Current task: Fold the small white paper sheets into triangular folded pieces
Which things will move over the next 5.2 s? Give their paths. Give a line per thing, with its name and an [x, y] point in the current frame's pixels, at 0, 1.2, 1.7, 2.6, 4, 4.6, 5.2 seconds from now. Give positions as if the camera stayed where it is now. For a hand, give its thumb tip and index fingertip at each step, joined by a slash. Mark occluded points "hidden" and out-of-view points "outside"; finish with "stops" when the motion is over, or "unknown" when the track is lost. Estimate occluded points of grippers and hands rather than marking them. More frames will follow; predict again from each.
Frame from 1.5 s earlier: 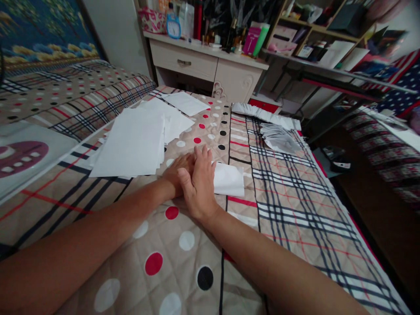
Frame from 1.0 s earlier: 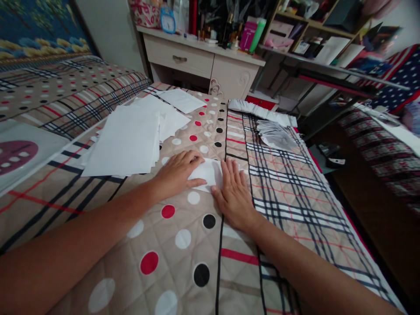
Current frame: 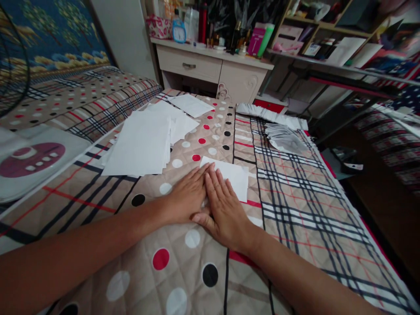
small folded white paper sheet: [228, 178] [222, 177] [224, 177] [233, 186] [224, 186] [229, 177] [227, 177]
left hand: [216, 208]/[218, 173] [199, 195]/[202, 190] [199, 189]/[204, 186] [213, 177]/[220, 186] [214, 190]/[205, 193] [217, 175]/[215, 177] [213, 171]/[210, 175]
right hand: [196, 215]/[210, 176] [231, 216]/[234, 201] [239, 211]/[238, 206] [253, 206]/[243, 201] [233, 185]/[236, 181] [237, 177]/[245, 180] [243, 175]/[247, 179]

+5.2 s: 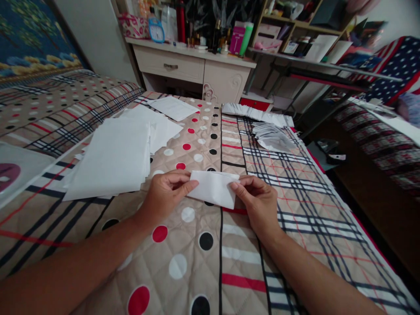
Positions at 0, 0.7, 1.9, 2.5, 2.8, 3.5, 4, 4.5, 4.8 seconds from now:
left hand: [198, 182]/[195, 186] [201, 189]/[191, 197] [201, 186]/[197, 196] [198, 184]/[194, 193] [199, 183]/[191, 191] [196, 185]/[201, 187] [202, 199]/[207, 190] [199, 201]/[206, 190] [194, 198]/[204, 190]
right hand: [231, 184]/[236, 188] [234, 182]/[242, 189] [238, 180]/[249, 181] [236, 180]/[246, 182] [232, 182]/[241, 183] [227, 188]/[229, 189] stops

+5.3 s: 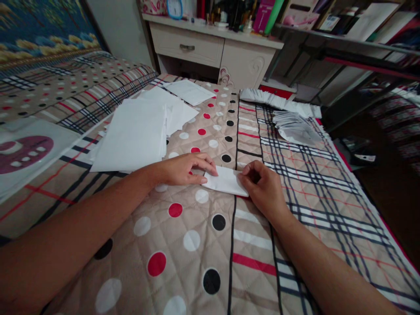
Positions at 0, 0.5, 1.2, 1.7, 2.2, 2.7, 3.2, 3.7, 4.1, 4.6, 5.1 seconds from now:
small folded white paper sheet: [226, 181] [223, 177] [227, 174] [221, 171] [218, 170] [220, 173] [220, 172] [219, 171] [218, 171] [223, 174] [233, 166]
left hand: [208, 181]/[217, 177] [213, 182]/[217, 178] [214, 182]/[218, 175] [215, 176]/[214, 177] [215, 176]/[214, 177] [213, 181]/[206, 176] [215, 177]/[212, 172] [214, 177]/[210, 175] [213, 182]/[210, 177] [214, 179]/[213, 180] [205, 166]/[215, 171]
right hand: [241, 176]/[245, 176] [226, 187]/[224, 186] [229, 180]/[227, 180] [218, 176]/[218, 174] [217, 176]/[217, 176] [219, 179]/[220, 181] [219, 178]/[222, 180] [217, 180]/[216, 181] [216, 181]/[215, 184] [228, 184]/[226, 186] [248, 164]/[241, 162]

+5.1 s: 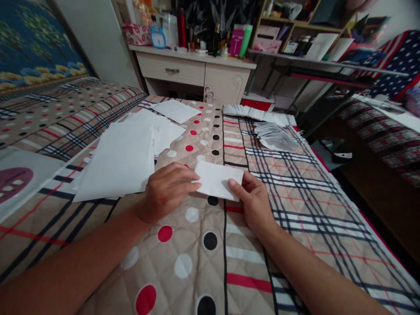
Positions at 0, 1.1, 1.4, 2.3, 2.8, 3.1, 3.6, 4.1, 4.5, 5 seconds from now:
small folded white paper sheet: [219, 181] [214, 187] [214, 187] [207, 191] [211, 196] [215, 197] [213, 196] [217, 195] [203, 195] [204, 183]
left hand: [192, 184]/[202, 188] [198, 176]/[193, 176] [200, 178]/[191, 177] [197, 177]/[193, 171] [203, 185]/[210, 187] [213, 195]/[219, 192] [212, 203]/[220, 188] [207, 202]/[214, 180] [197, 207]/[206, 178] [195, 189]/[202, 178]
right hand: [232, 178]/[226, 175] [230, 179]/[238, 181] [229, 179]/[242, 175] [221, 185]/[226, 176] [222, 189]/[221, 183] [221, 187]/[221, 182] [225, 187]/[223, 180] [165, 271]/[191, 191] [192, 238]/[207, 190] [219, 190]/[212, 186]

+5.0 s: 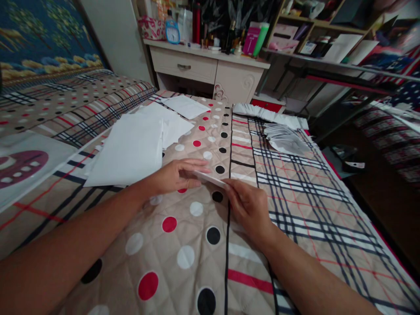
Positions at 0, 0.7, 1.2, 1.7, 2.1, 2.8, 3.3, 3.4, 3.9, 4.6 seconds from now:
small folded white paper sheet: [211, 179] [209, 210] [217, 197] [214, 190] [208, 176] [214, 190] [224, 178] [223, 176] [225, 167] [222, 171]
left hand: [201, 184]/[209, 174] [211, 191]/[215, 196] [203, 172]/[200, 178] [215, 175]/[208, 179] [203, 158]/[202, 166] [211, 167]/[202, 179] [213, 168]/[205, 180] [217, 172]/[205, 183] [226, 181]/[214, 194] [218, 180]/[203, 192]
right hand: [225, 188]/[219, 183] [219, 193]/[218, 198] [228, 183]/[231, 191] [220, 180]/[220, 187] [216, 190]/[223, 165] [227, 175]/[226, 183] [239, 170]/[236, 174] [235, 171]/[236, 169] [222, 182]/[227, 191] [231, 175]/[238, 175]

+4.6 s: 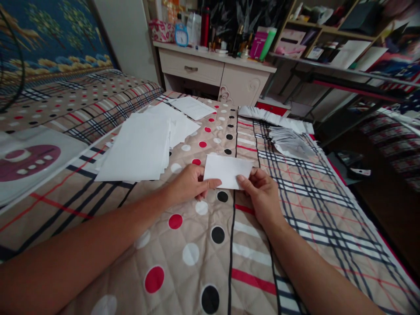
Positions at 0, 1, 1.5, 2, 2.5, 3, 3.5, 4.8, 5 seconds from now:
small folded white paper sheet: [228, 171] [230, 170] [219, 176] [217, 174] [218, 174] [217, 171] [216, 175] stops
left hand: [225, 180]/[209, 192] [208, 161]/[211, 185] [213, 181]/[213, 177] [201, 170]/[206, 146] [198, 179]/[211, 185] [199, 190]/[215, 191] [207, 203]/[217, 196] [206, 203]/[218, 200] [205, 202]/[220, 195]
right hand: [238, 176]/[244, 176] [238, 176]/[243, 176] [231, 185]/[238, 164] [238, 190]/[226, 191] [232, 197]/[223, 195] [232, 188]/[230, 192] [230, 180]/[231, 182] [229, 180]/[231, 177] [230, 179]/[231, 177]

